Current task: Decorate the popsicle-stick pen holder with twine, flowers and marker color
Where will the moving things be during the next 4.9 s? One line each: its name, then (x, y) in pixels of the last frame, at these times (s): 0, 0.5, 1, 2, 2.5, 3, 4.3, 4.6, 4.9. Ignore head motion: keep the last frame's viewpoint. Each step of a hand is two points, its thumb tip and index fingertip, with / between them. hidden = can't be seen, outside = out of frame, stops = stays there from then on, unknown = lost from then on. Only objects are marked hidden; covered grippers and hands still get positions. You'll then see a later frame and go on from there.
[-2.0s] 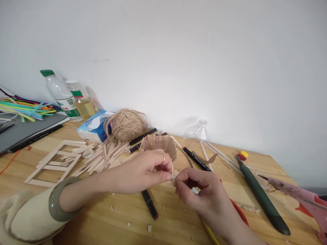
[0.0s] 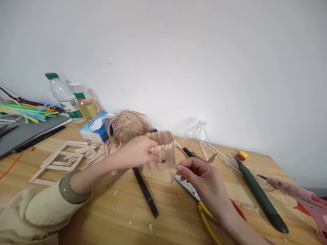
popsicle-stick pen holder: (161, 151) (168, 150) (168, 151) (168, 151) (160, 141) (161, 141) (167, 151) (168, 153) (169, 154)
left hand: (160, 158)/(156, 160) (168, 150)/(169, 150) (168, 151)/(170, 150) (167, 150)/(168, 150) (159, 153)/(161, 151) (170, 158)/(170, 159) (168, 152)/(170, 149) (167, 153)/(170, 149) (172, 156)/(170, 148)
right hand: (175, 164)/(176, 172) (172, 165)/(175, 175) (172, 166)/(179, 177) (171, 170)/(178, 177) (174, 163)/(177, 172) (171, 166)/(173, 174) (172, 165)/(178, 173) (171, 165)/(181, 176) (172, 165)/(183, 173)

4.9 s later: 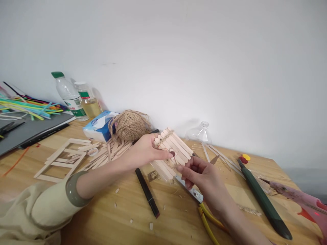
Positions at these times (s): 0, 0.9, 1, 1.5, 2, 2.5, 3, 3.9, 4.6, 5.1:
popsicle-stick pen holder: (171, 154) (170, 151) (169, 151) (161, 152) (167, 151) (168, 151) (168, 148) (169, 155) (175, 151) (178, 151)
thin wooden sliver: (176, 163) (175, 162) (175, 163) (180, 171) (181, 163) (182, 163) hidden hidden hidden hidden
left hand: (175, 157)/(173, 148) (175, 153)/(167, 143) (172, 144)/(167, 143) (163, 134)/(159, 141) (169, 152)/(172, 153) (162, 153)/(166, 148) unknown
right hand: (175, 165)/(185, 174) (172, 171)/(178, 172) (172, 171)/(178, 174) (184, 169)/(183, 174) (187, 162)/(183, 163) (191, 160)/(188, 167) (195, 165)/(185, 151) (177, 171)/(178, 148) (180, 163)/(180, 142) (186, 165)/(181, 144)

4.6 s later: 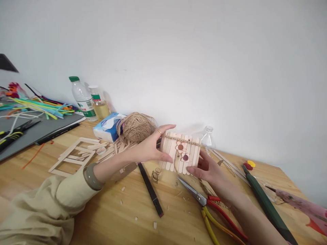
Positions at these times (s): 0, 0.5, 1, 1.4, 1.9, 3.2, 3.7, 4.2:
popsicle-stick pen holder: (180, 153) (182, 154) (172, 151) (170, 152) (169, 151) (175, 145) (178, 152) (180, 154)
short twine piece: hidden hidden hidden hidden outside hidden (188, 170) (188, 169)
small tangled twine coil: (156, 176) (156, 176) (156, 176) (156, 176) (155, 181) (176, 188) stops
left hand: (174, 162)/(175, 126) (173, 173)/(178, 126) (163, 158)/(159, 153) (159, 154)/(161, 148) (155, 173)/(155, 177) (171, 149)/(163, 145) (174, 157)/(164, 152) (175, 160)/(164, 153)
right hand: (186, 165)/(185, 145) (191, 166)/(186, 147) (185, 167)/(188, 149) (193, 166)/(189, 161) (213, 160)/(215, 172) (193, 236)/(189, 243) (193, 169)/(191, 174) (196, 169)/(192, 173)

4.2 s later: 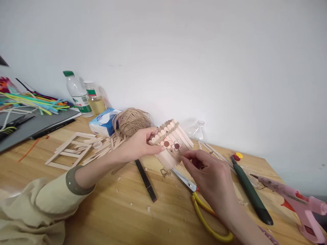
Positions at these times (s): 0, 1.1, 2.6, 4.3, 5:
popsicle-stick pen holder: (172, 144) (171, 145) (166, 151) (160, 138) (165, 147)
short twine piece: (178, 155) (175, 154) (167, 158) (162, 147) (167, 157)
left hand: (167, 148)/(157, 143) (165, 148)/(155, 142) (167, 152)/(165, 141) (162, 140)/(154, 128) (168, 148)/(159, 135)
right hand: (185, 156)/(182, 160) (184, 158)/(175, 153) (176, 163)/(172, 157) (216, 147)/(217, 150) (181, 166)/(171, 170)

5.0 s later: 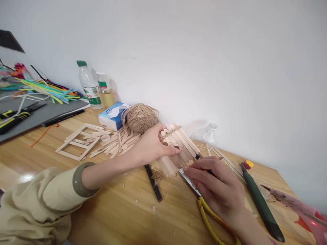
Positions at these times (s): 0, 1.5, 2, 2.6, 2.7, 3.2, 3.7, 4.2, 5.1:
right hand: (196, 172)/(185, 175) (184, 173)/(177, 169) (192, 172)/(185, 164) (187, 173)/(183, 170) (188, 171)/(185, 167) (188, 171)/(188, 168) (190, 170)/(191, 164) (192, 165)/(194, 155) (190, 167)/(184, 167)

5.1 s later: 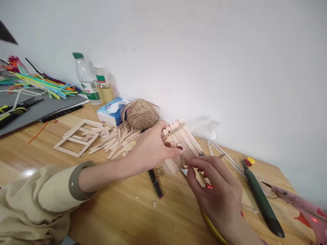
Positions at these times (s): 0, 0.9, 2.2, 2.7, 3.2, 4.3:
right hand: (193, 165)/(186, 165) (190, 167)/(186, 165) (194, 167)/(189, 167) (192, 167)/(185, 165) (195, 169)/(186, 162) (197, 170)/(185, 167)

